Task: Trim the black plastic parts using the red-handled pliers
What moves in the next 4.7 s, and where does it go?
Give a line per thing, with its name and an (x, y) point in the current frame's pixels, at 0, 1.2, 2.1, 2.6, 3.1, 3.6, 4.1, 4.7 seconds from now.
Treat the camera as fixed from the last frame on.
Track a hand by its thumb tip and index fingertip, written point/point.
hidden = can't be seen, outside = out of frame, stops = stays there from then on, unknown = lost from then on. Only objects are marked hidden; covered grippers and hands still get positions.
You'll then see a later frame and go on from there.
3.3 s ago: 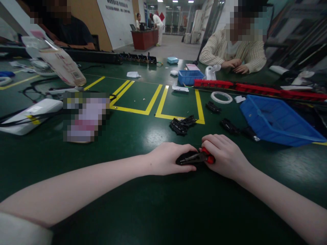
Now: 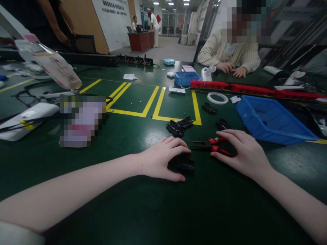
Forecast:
red-handled needle-nose pliers: (213, 145) (221, 151) (225, 172) (222, 175) (218, 174) stops
left hand: (184, 182)/(193, 154) (180, 191)/(191, 151) (182, 185)/(192, 151) (183, 184)/(192, 150) (183, 182)/(192, 150) stops
right hand: (214, 152)/(217, 135) (227, 161)/(229, 142) (232, 178)/(230, 156) (229, 183)/(227, 160) (226, 183)/(226, 161) stops

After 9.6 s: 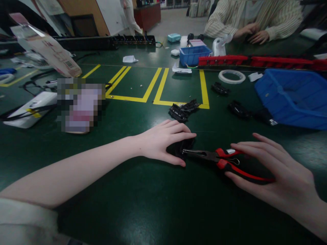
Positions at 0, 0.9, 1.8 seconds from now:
red-handled needle-nose pliers: (222, 159) (224, 157) (228, 154)
left hand: (185, 168)/(197, 137) (186, 166)/(197, 136) (186, 156)/(199, 143)

